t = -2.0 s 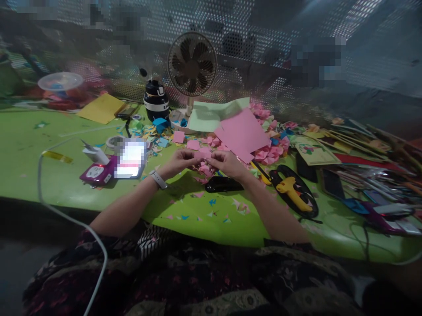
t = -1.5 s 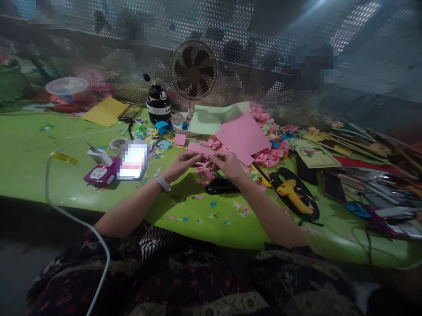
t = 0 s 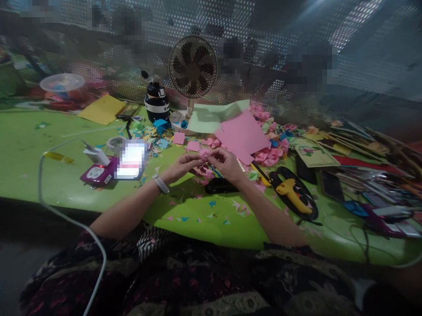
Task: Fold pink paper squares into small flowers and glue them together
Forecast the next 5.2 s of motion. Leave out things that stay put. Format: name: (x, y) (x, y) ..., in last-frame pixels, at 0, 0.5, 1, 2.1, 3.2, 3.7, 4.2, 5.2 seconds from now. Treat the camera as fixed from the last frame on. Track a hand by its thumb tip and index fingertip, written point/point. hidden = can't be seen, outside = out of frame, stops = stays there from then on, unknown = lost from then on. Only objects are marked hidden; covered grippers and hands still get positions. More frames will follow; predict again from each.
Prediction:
left hand: (205, 162)/(207, 163) (205, 162)/(206, 165) (205, 165)/(203, 169) (206, 162)/(203, 163) (199, 149)/(197, 152) stops
right hand: (205, 157)/(207, 158) (203, 159)/(208, 160) (203, 158)/(212, 166) (229, 169)/(231, 167) (210, 168)/(217, 168) (208, 169)/(214, 167) (210, 170)/(216, 168) (209, 166)/(216, 169)

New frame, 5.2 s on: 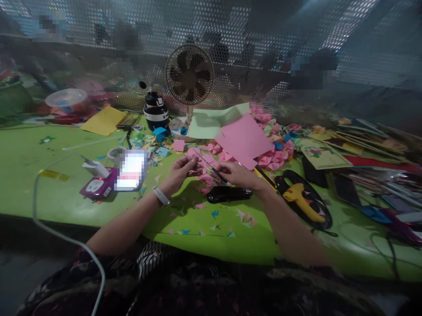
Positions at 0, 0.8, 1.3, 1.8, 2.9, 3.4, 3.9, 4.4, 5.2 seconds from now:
small pink paper piece: (198, 161) (197, 160) (198, 160) (196, 160) (197, 161) (193, 159) (193, 157) (192, 160) (182, 168)
left hand: (199, 158)/(197, 162) (198, 157)/(196, 161) (198, 159)/(196, 162) (197, 157)/(195, 161) (198, 158)/(194, 163) (194, 156)/(193, 156) (196, 160)/(192, 154) (193, 160)/(189, 155) (186, 171)/(182, 166)
right hand: (209, 174)/(216, 176) (208, 174)/(217, 178) (208, 173)/(218, 177) (208, 174)/(218, 177) (210, 172)/(220, 175) (220, 172)/(225, 174) (217, 176)/(218, 174) (229, 169)/(232, 165) (230, 163)/(231, 162)

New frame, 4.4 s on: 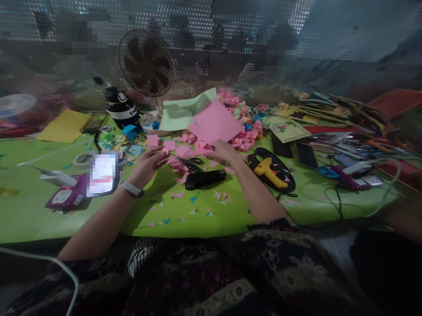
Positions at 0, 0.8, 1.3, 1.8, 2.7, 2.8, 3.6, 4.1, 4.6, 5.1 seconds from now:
small pink paper piece: (165, 153) (158, 163) (155, 166) hidden hidden hidden hidden hidden hidden hidden
pink paper square: hidden hidden hidden hidden hidden (202, 146) (179, 149) (178, 148) stops
left hand: (166, 153)/(162, 149) (162, 165)/(158, 161) (155, 164)/(153, 162) (175, 152)/(175, 150) (178, 158)/(180, 155) (180, 157)/(180, 155) (176, 148)/(181, 150) (182, 157)/(180, 147) (178, 152)/(174, 140) (179, 152)/(178, 150)
right hand: (206, 156)/(209, 152) (206, 150)/(207, 149) (205, 151)/(208, 150) (206, 151)/(207, 152) (204, 148)/(210, 152) (204, 145)/(210, 150) (185, 148)/(187, 150) (183, 152)/(187, 154) stops

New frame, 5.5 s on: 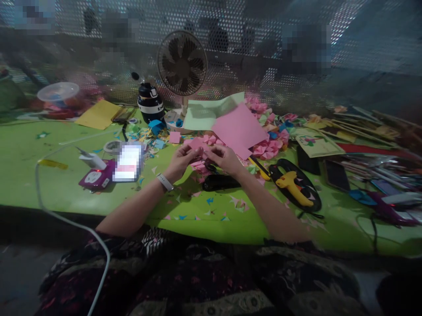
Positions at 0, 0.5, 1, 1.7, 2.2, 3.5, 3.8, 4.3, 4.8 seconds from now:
pink paper square: (198, 146) (198, 146) (205, 150) (201, 146) (201, 144) (204, 149) (204, 152) stops
left hand: (202, 150)/(196, 152) (202, 149)/(196, 151) (201, 150)/(197, 149) (200, 147)/(194, 147) (191, 141)/(189, 141) (203, 153)/(202, 155) (206, 153)/(208, 157) (206, 153)/(209, 158) (205, 154)/(207, 160)

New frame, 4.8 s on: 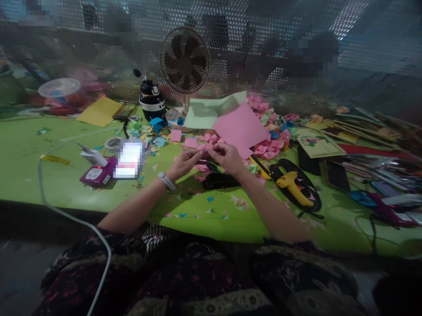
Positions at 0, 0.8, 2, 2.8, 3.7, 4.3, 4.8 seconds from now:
black-handled scissors: (211, 166) (211, 166) (211, 166) (213, 163) (211, 155) stops
pink paper square: (204, 151) (207, 151) (205, 150) (197, 145) (194, 140) stops
left hand: (207, 152)/(208, 159) (207, 152)/(204, 161) (209, 154)/(204, 156) (203, 147)/(198, 150) (200, 142)/(193, 146) stops
right hand: (205, 151)/(209, 155) (208, 147)/(216, 153) (207, 149)/(215, 157) (217, 168)/(220, 168) (206, 162)/(210, 158) (206, 160)/(211, 157) (206, 158)/(213, 158)

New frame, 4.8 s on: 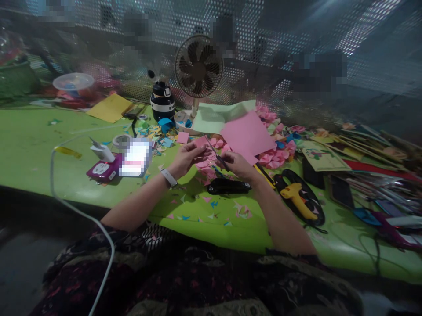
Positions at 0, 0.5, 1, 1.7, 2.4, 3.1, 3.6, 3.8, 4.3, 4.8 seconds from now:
black-handled scissors: (220, 159) (221, 159) (221, 159) (222, 160) (222, 160) (223, 157) (226, 164) (226, 168) (225, 170) hidden
pink paper square: (202, 144) (204, 146) (204, 145) (205, 147) (206, 148) (207, 148) (199, 144) (191, 135) (195, 141) (184, 145)
left hand: (208, 145)/(204, 148) (209, 145)/(205, 150) (205, 142)/(202, 147) (206, 144)/(203, 146) (206, 145)/(204, 148) (202, 144)/(205, 145) (198, 138)/(199, 140) (187, 127)/(189, 128) (196, 135)/(196, 140) (188, 146)/(185, 148)
right hand: (213, 162)/(220, 163) (214, 163)/(220, 163) (214, 161)/(223, 164) (214, 163)/(222, 164) (214, 163)/(225, 165) (225, 163)/(228, 162) (227, 167)/(231, 163) (230, 171)/(231, 167) (215, 156)/(216, 156) (202, 158)/(195, 157)

